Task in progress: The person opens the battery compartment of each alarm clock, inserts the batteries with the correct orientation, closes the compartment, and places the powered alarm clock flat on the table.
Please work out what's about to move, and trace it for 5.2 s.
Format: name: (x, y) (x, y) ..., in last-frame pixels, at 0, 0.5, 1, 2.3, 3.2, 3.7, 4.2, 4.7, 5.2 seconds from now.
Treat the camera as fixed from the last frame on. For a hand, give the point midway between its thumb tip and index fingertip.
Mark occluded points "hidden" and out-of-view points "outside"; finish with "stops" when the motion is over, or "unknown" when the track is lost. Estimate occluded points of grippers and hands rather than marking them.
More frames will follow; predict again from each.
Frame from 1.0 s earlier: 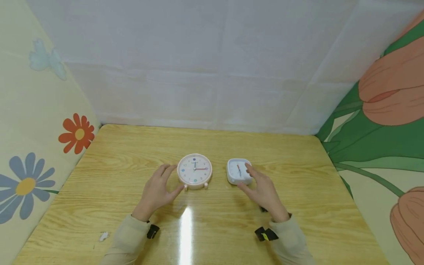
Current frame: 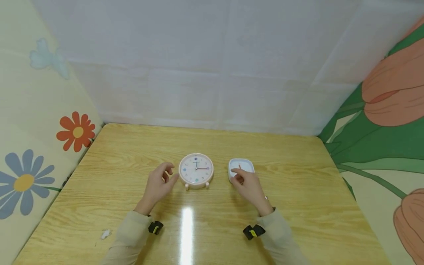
right hand: (233, 176) (226, 173) (218, 172) (209, 171) (207, 172) (208, 166) (210, 167) (210, 165) (209, 163)

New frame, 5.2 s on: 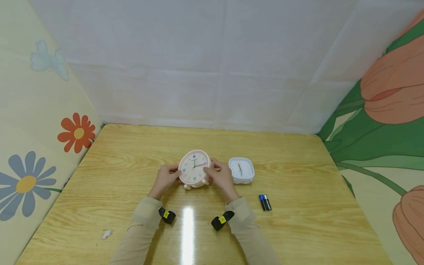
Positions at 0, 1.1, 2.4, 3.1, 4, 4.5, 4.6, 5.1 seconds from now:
right hand: (208, 163) (206, 161) (203, 163) (200, 163) (199, 163) (196, 163) (195, 163) (193, 165)

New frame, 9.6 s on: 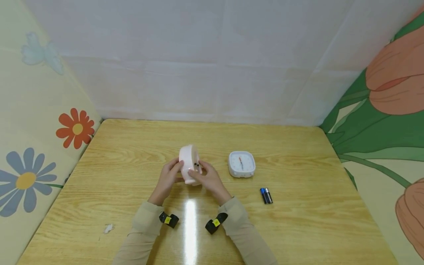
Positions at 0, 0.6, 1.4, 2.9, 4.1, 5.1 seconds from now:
left hand: (184, 160) (184, 160) (183, 162) (178, 159) (175, 160) (178, 163)
right hand: (193, 165) (194, 167) (196, 167) (200, 167) (202, 168) (206, 170)

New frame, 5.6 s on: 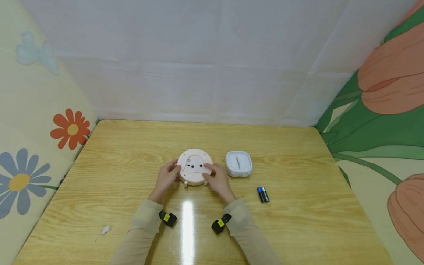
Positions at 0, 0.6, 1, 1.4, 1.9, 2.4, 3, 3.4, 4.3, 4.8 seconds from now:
right hand: (205, 170) (204, 170) (204, 170) (204, 171) (201, 170) (196, 172) stops

